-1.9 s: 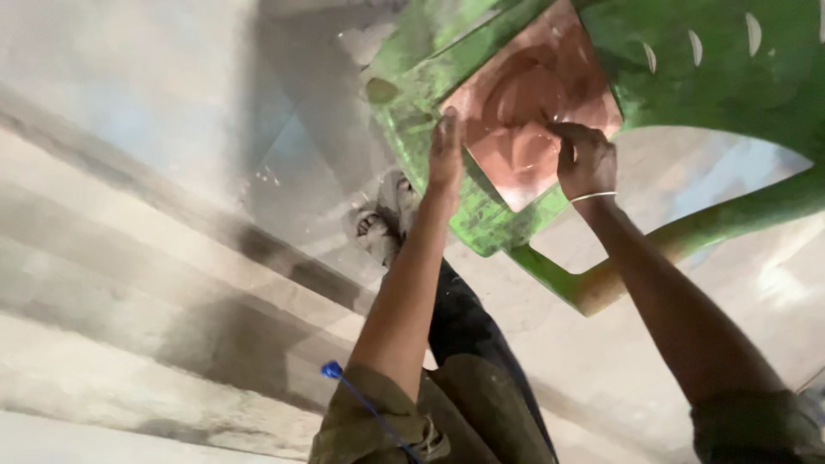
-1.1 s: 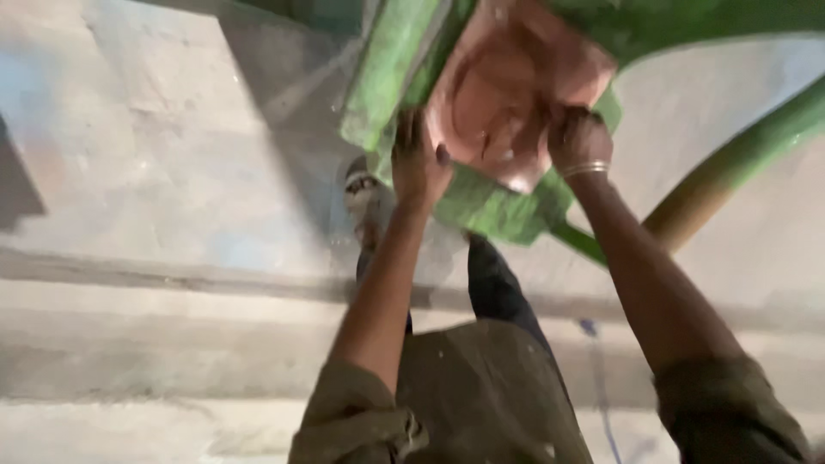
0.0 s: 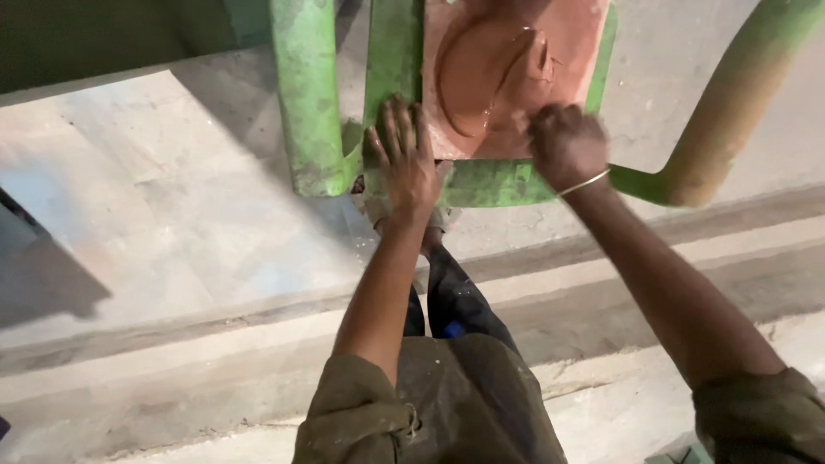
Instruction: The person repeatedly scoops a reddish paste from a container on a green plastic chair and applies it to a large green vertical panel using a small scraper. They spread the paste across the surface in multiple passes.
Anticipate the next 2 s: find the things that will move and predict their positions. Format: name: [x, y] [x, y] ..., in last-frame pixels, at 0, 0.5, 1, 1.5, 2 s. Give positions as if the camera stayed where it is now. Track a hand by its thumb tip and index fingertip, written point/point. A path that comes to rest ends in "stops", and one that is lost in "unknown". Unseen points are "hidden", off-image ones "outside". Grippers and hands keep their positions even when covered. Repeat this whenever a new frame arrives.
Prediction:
small paste-covered scraper: [538, 124] [491, 139] [537, 137] [505, 141] [512, 125]
left hand: [452, 165]/[415, 106] [451, 164]/[439, 104] [438, 151]/[433, 105] [445, 161]/[432, 110] [441, 202]/[430, 163]
right hand: [539, 134]/[543, 131] [486, 154]/[487, 146] [534, 147]/[538, 150] [504, 160]/[502, 159] [502, 154]/[498, 148]

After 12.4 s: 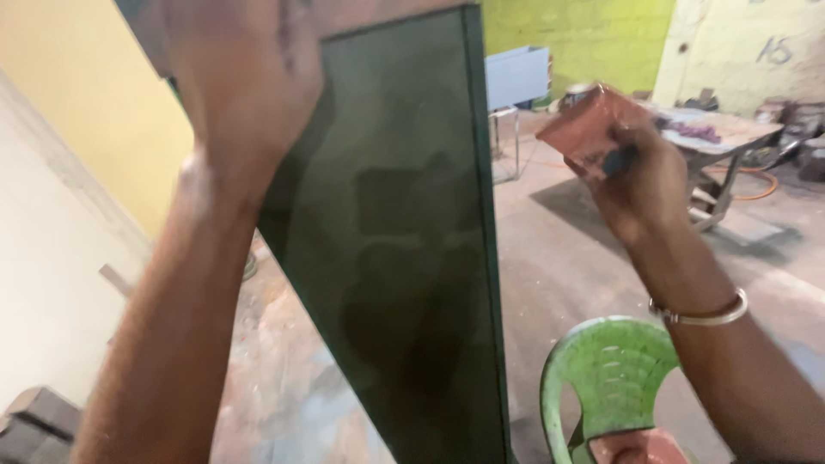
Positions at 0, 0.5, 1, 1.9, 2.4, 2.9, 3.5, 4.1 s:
small paste-covered scraper: [597, 131] [308, 132] [268, 181] [167, 153] [168, 147] [179, 258] [292, 266] [266, 275]
left hand: [298, 9]/outside [100, 125]/[56, 76] [79, 146]/[98, 103] [63, 174]/[126, 130] [68, 169]/[130, 122] [86, 172]/[149, 132] [102, 195]/[164, 159] [68, 194]/[154, 141]
right hand: [622, 127]/[610, 118] [363, 164]/[304, 109] [306, 199]/[283, 158] [185, 159]/[130, 101] [202, 162]/[147, 116] [191, 250]/[140, 212] [300, 291]/[272, 261] [289, 289]/[240, 256]

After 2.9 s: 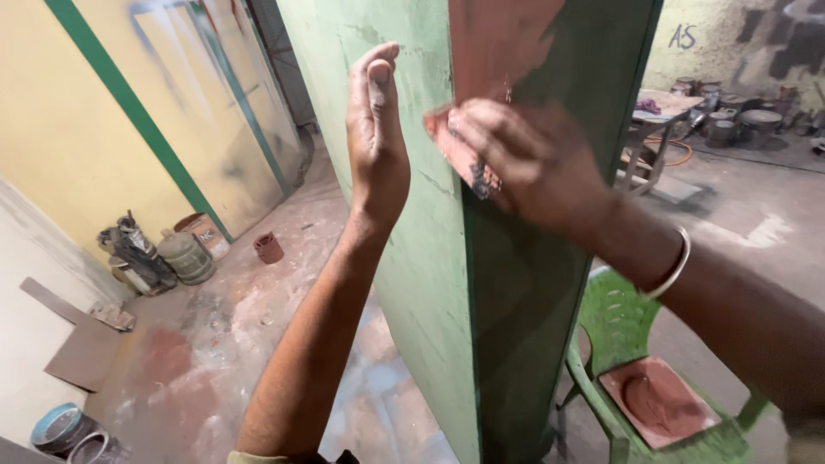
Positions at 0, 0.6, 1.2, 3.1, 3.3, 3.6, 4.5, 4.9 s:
small paste-covered scraper: [462, 152] [495, 180] [489, 184] hidden hidden [475, 279] [602, 365] [740, 442]
left hand: [376, 73]/[397, 45] [360, 106]/[381, 81] [352, 98]/[382, 60] [358, 152]/[381, 120] [350, 187]/[375, 157] [363, 295]/[381, 272] [575, 382]/[586, 388] [677, 412]/[688, 410]
right hand: [463, 148]/[441, 105] [497, 206]/[479, 176] [504, 197]/[471, 165] unknown

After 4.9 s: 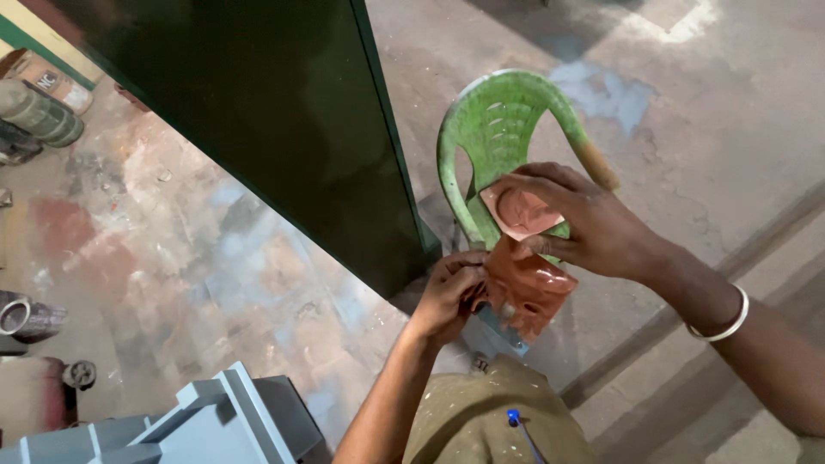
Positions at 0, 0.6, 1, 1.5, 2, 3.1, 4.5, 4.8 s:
small paste-covered scraper: [525, 294] [580, 291] [537, 281] [481, 281] [439, 288] [444, 210] [497, 292] [536, 277]
left hand: [481, 271]/[492, 269] [531, 262]/[554, 254] [496, 255]/[520, 251] [445, 254]/[452, 265] [418, 255]/[420, 263] [411, 214]/[418, 219] [473, 260]/[493, 262] [513, 252]/[527, 255]
right hand: [528, 249]/[508, 177] [586, 239]/[598, 154] [555, 229]/[585, 154] [571, 167]/[570, 114] [456, 165]/[448, 115] [482, 268]/[482, 215] [547, 280]/[538, 235] [602, 243]/[598, 251]

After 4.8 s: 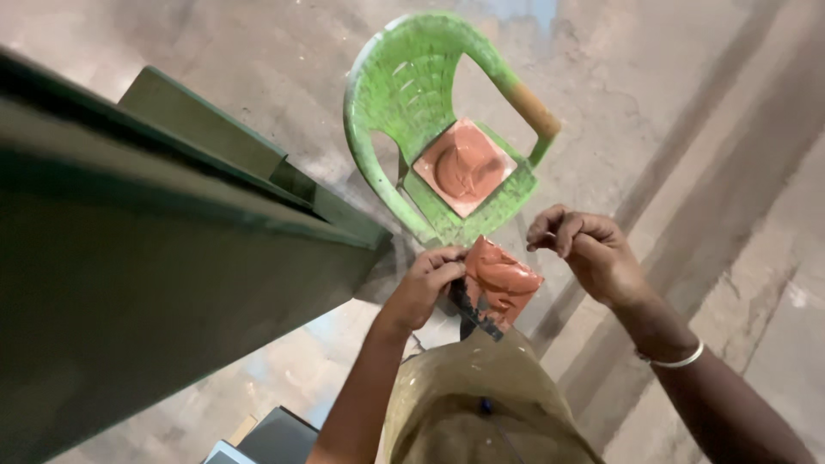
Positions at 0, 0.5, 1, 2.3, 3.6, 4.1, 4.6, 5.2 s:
small paste-covered scraper: [496, 286] [503, 227] [503, 177] [485, 192] hidden hidden hidden hidden
left hand: [462, 265]/[478, 260] [488, 238]/[491, 237] [483, 231]/[472, 223] [480, 246]/[475, 238] [277, 85]/outside outside outside outside
right hand: [559, 239]/[558, 251] [509, 232]/[501, 233] [509, 188]/[500, 179] [484, 208]/[483, 206] unknown

